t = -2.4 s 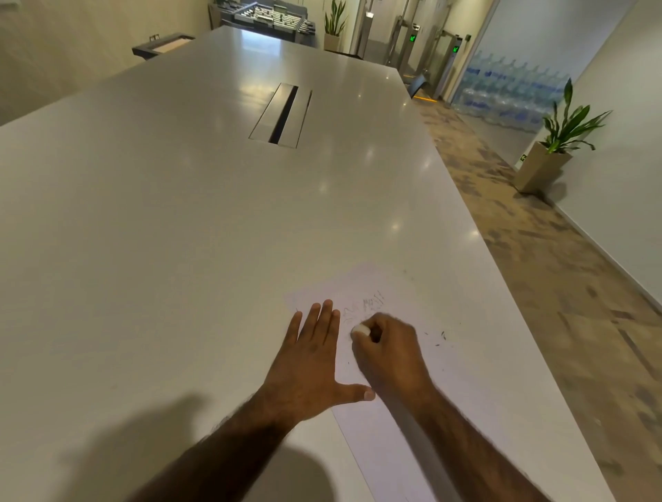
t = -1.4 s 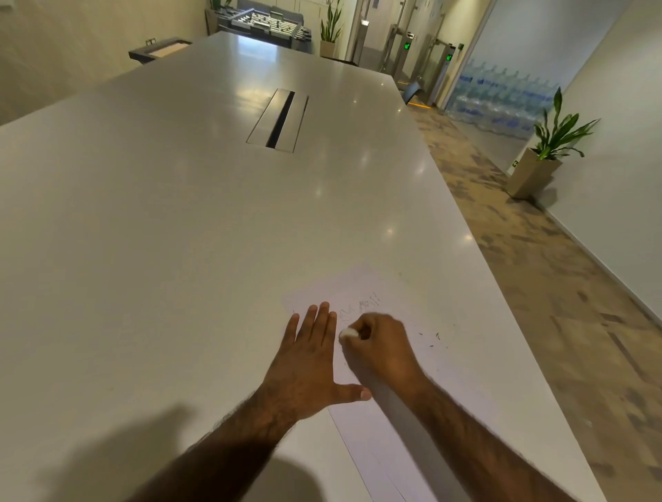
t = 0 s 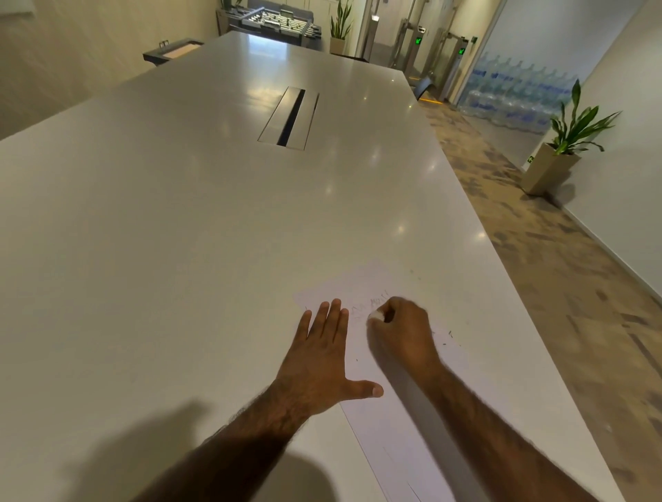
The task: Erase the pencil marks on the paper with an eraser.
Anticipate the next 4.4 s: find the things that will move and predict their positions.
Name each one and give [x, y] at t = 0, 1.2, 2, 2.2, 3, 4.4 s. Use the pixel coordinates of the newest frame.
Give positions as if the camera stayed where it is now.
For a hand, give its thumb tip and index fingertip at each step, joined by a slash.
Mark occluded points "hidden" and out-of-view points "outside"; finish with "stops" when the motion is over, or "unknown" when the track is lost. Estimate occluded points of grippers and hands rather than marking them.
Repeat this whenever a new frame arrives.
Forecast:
small white eraser: [376, 316] [356, 322] [354, 324] [393, 297] [388, 293] [365, 310]
right hand: [379, 316]/[375, 324] [365, 329]/[365, 340] [359, 323]/[359, 334] [404, 294]/[399, 301] [396, 287]/[393, 296] [366, 312]/[368, 322]

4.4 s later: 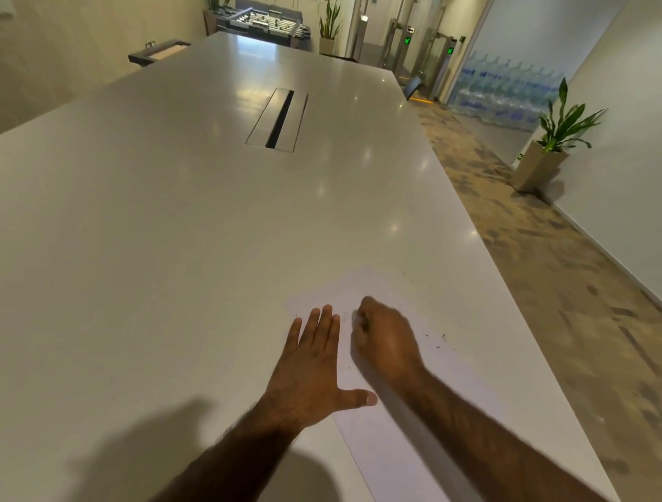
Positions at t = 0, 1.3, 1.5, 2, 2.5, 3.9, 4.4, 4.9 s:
small white eraser: [357, 318] [341, 316] [357, 300] [339, 318] [339, 308] [376, 295] [372, 295] [360, 306]
right hand: [358, 320]/[360, 330] [349, 319]/[351, 334] [360, 301]/[358, 311] [340, 320]/[345, 329] [341, 308]/[345, 301] [384, 294]/[381, 298] [377, 291]/[373, 298] [358, 308]/[357, 318]

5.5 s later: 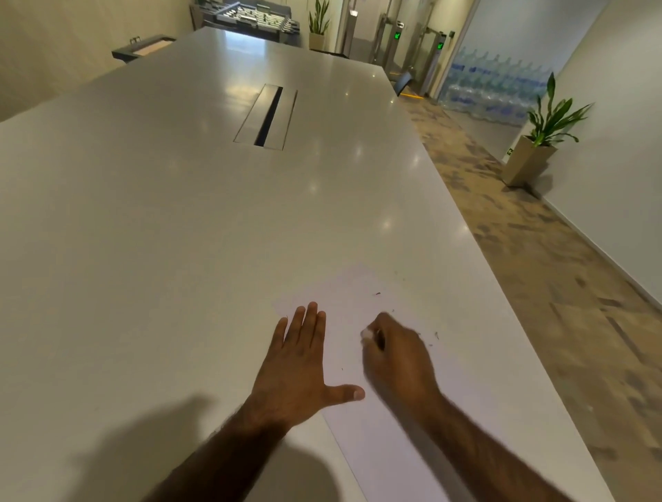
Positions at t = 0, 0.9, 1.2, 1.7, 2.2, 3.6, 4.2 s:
small white eraser: [367, 334] [396, 324] [347, 330] [355, 292] [362, 295] [343, 346] [390, 331]
right hand: [376, 326]/[377, 337] [403, 320]/[404, 331] [364, 325]/[358, 334] [364, 288]/[364, 295] [362, 300]/[358, 307] [351, 339]/[351, 354] [398, 326]/[397, 340]

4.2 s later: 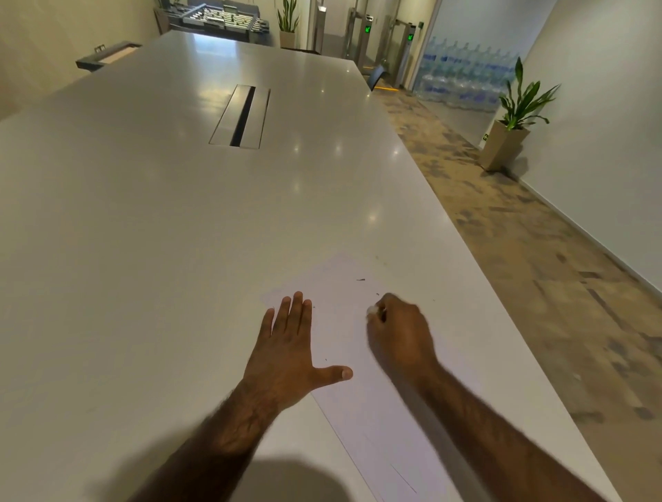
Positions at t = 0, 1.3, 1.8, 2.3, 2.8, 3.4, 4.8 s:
small white eraser: [373, 312] [413, 302] [406, 364] [433, 335] [408, 390] [381, 418] [401, 346]
white paper sheet with pencil marks: [374, 370] [372, 379] [372, 384] stops
left hand: [349, 368]/[304, 297] [374, 385]/[347, 324] [396, 438]/[355, 339] [398, 441]/[355, 338] [397, 445]/[356, 339] [396, 442]/[355, 339] [400, 446]/[357, 340]
right hand: [381, 306]/[381, 319] [414, 303]/[410, 304] [414, 358]/[412, 365] [438, 329]/[439, 337] [405, 397]/[407, 407] [391, 406]/[387, 414] [396, 350]/[396, 361]

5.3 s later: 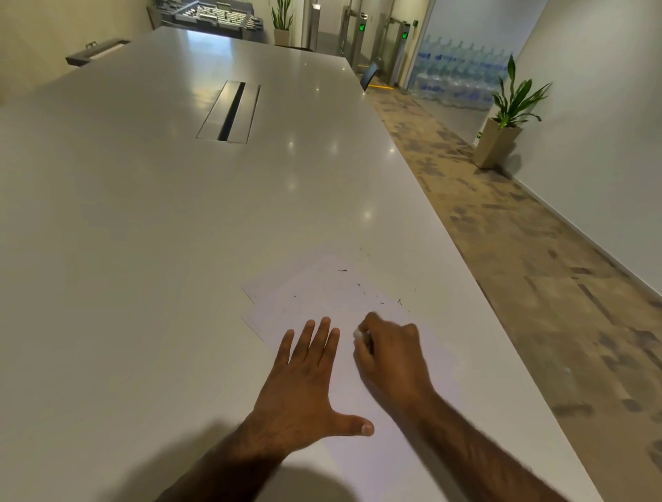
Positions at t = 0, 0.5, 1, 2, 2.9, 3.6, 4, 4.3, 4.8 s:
small white eraser: [359, 335] [372, 325] [321, 346] [318, 340] [321, 333] [290, 299] [296, 305] [317, 326] [344, 315]
left hand: [373, 428]/[335, 327] [322, 363]/[283, 303] [324, 379]/[268, 300] stops
right hand: [358, 330]/[360, 342] [375, 328]/[377, 336] [323, 340]/[325, 352] [327, 337]/[317, 345] [322, 332]/[320, 336] [289, 301]/[289, 305] [295, 304]/[297, 303] [326, 317]/[327, 323] [347, 308]/[348, 318]

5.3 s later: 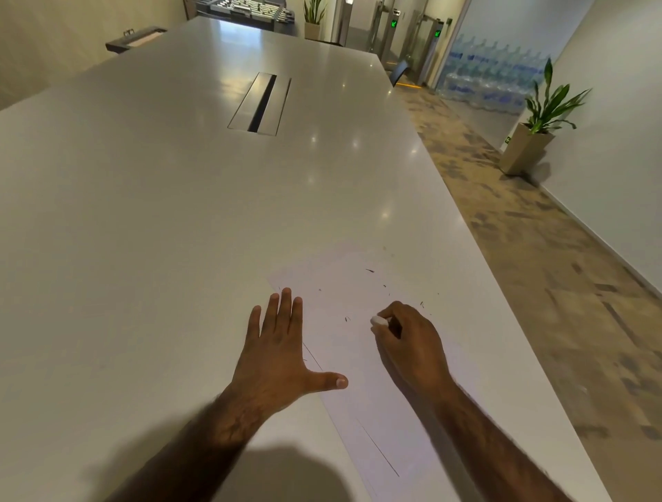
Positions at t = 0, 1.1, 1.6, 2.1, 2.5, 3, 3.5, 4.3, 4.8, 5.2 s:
small white eraser: [380, 322] [344, 377] [353, 397] [368, 409] [354, 342] [408, 362] [401, 357] [391, 325] [373, 331] [396, 314]
white paper sheet with pencil marks: [375, 359] [372, 358] [374, 359] [373, 357] [373, 357] [364, 364] [361, 368] [364, 366] stops
left hand: [345, 375]/[296, 292] [350, 395]/[313, 301] [350, 398]/[313, 301] [351, 398]/[313, 301] [354, 386]/[314, 300] [376, 399]/[341, 307] [383, 415]/[347, 318] [386, 416]/[346, 318] [385, 414]/[347, 318] [364, 381]/[321, 304]
right hand: [377, 320]/[380, 329] [345, 372]/[347, 379] [358, 386]/[361, 398] [371, 412]/[379, 417] [352, 344]/[359, 349] [400, 367]/[403, 369] [400, 356]/[404, 364] [390, 322]/[392, 331] [382, 321]/[386, 329] [396, 311]/[400, 315]

